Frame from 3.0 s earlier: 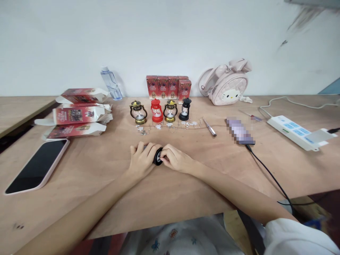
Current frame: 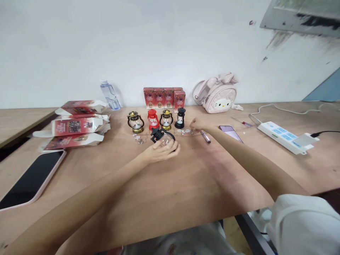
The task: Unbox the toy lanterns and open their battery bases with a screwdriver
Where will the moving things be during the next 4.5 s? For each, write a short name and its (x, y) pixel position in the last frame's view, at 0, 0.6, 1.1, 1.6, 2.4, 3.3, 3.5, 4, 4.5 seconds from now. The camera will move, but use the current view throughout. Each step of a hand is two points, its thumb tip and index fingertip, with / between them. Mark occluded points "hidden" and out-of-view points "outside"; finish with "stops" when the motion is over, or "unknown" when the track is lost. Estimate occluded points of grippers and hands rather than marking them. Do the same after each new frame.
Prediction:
black lantern with wide curved frame: (164, 139) (188, 144) (192, 117) stops
red lantern box: (179, 99) (179, 99) (179, 99) (179, 99) (179, 93) (160, 143) (158, 141) (161, 142) (154, 140)
left hand: (169, 149)/(180, 150) (183, 166)/(193, 169) (175, 164)/(179, 163) (176, 166)/(180, 164) (171, 150)/(170, 142) (149, 142)/(152, 139) (149, 142)/(151, 138) (155, 149)/(149, 136) (149, 146)/(138, 135)
right hand: (186, 123)/(188, 125) (184, 141)/(182, 137) (190, 116)/(193, 111) (193, 94)/(193, 93) (185, 97)/(191, 92) (186, 136)/(186, 129) (180, 141)/(175, 140) (175, 143)/(174, 145) (180, 138)/(180, 140)

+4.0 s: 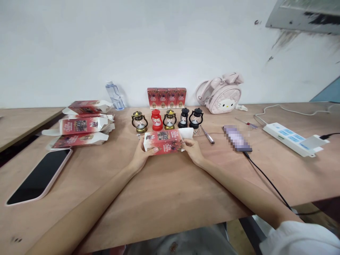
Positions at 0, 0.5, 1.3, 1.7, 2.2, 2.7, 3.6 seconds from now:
red lantern box: (164, 142) (157, 139) (148, 141) (146, 142) (150, 146) (142, 141) (140, 145)
shiny gold lantern: hidden (178, 142) (189, 140) stops
left hand: (159, 149)/(152, 136) (153, 145)/(142, 134) (155, 153)/(148, 142) (161, 156)/(161, 150) (162, 158)/(165, 149) (158, 153)/(163, 145) (158, 153)/(162, 153)
right hand: (179, 143)/(178, 145) (184, 138)/(184, 140) (197, 128)/(195, 129) (168, 166)/(173, 154) (166, 167)/(175, 155) (170, 165)/(165, 159) (171, 171)/(177, 161)

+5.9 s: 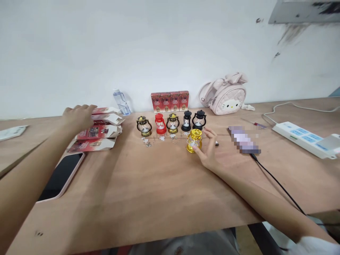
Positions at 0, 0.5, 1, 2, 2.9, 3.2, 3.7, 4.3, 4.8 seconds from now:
shiny gold lantern: (194, 141) (186, 147) (175, 153) (168, 158) stops
silver screwdriver: (216, 142) (216, 142) (216, 142) (216, 142) (209, 134) (220, 130) hidden hidden hidden
left hand: (99, 107)/(95, 106) (175, 166)/(171, 152) (177, 168)/(171, 158) (163, 156)/(161, 155) (158, 153)/(158, 154) stops
right hand: (193, 146)/(204, 132) (183, 152)/(185, 142) (183, 153)/(187, 142) (185, 148)/(188, 153) (211, 135)/(212, 136) (223, 130)/(224, 131) (212, 133)/(211, 133) (208, 132)/(214, 125) (194, 116)/(200, 109)

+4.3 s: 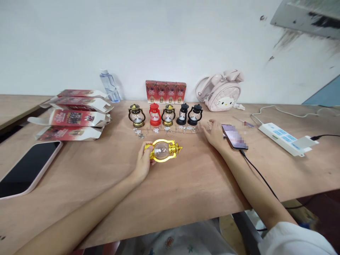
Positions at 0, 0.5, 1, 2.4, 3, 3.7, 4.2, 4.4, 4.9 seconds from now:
right hand: (202, 127)/(208, 121) (190, 110)/(196, 104) (195, 121)/(195, 117) (189, 127)/(189, 128) (196, 126)/(197, 127) (196, 131)/(192, 128) (192, 128)/(191, 126) (188, 122)/(189, 117) (181, 111)/(182, 111)

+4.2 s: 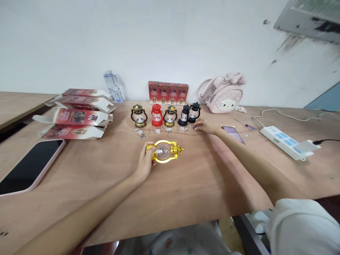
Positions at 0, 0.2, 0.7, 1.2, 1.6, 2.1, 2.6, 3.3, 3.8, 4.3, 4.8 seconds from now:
slim black lantern: (184, 115) (185, 115) (180, 112) (177, 111) stops
right hand: (194, 129)/(192, 127) (189, 123)/(191, 118) (183, 112)/(184, 112) (187, 129)/(187, 129) (184, 134)/(183, 133) (184, 129)/(179, 129) (186, 128)/(183, 126) (188, 126)/(185, 125) (186, 123)/(183, 121) (184, 127)/(184, 125) (188, 126)/(185, 125)

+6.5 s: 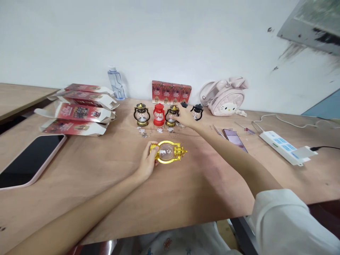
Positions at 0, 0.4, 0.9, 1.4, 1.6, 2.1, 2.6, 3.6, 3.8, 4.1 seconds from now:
right hand: (171, 117)/(173, 106) (169, 111)/(170, 103) (156, 112)/(158, 103) (164, 120)/(163, 113) (168, 137)/(166, 126) (169, 134)/(163, 128) (169, 129)/(164, 127) (167, 127)/(166, 127) (161, 134)/(161, 131) (159, 131)/(160, 130)

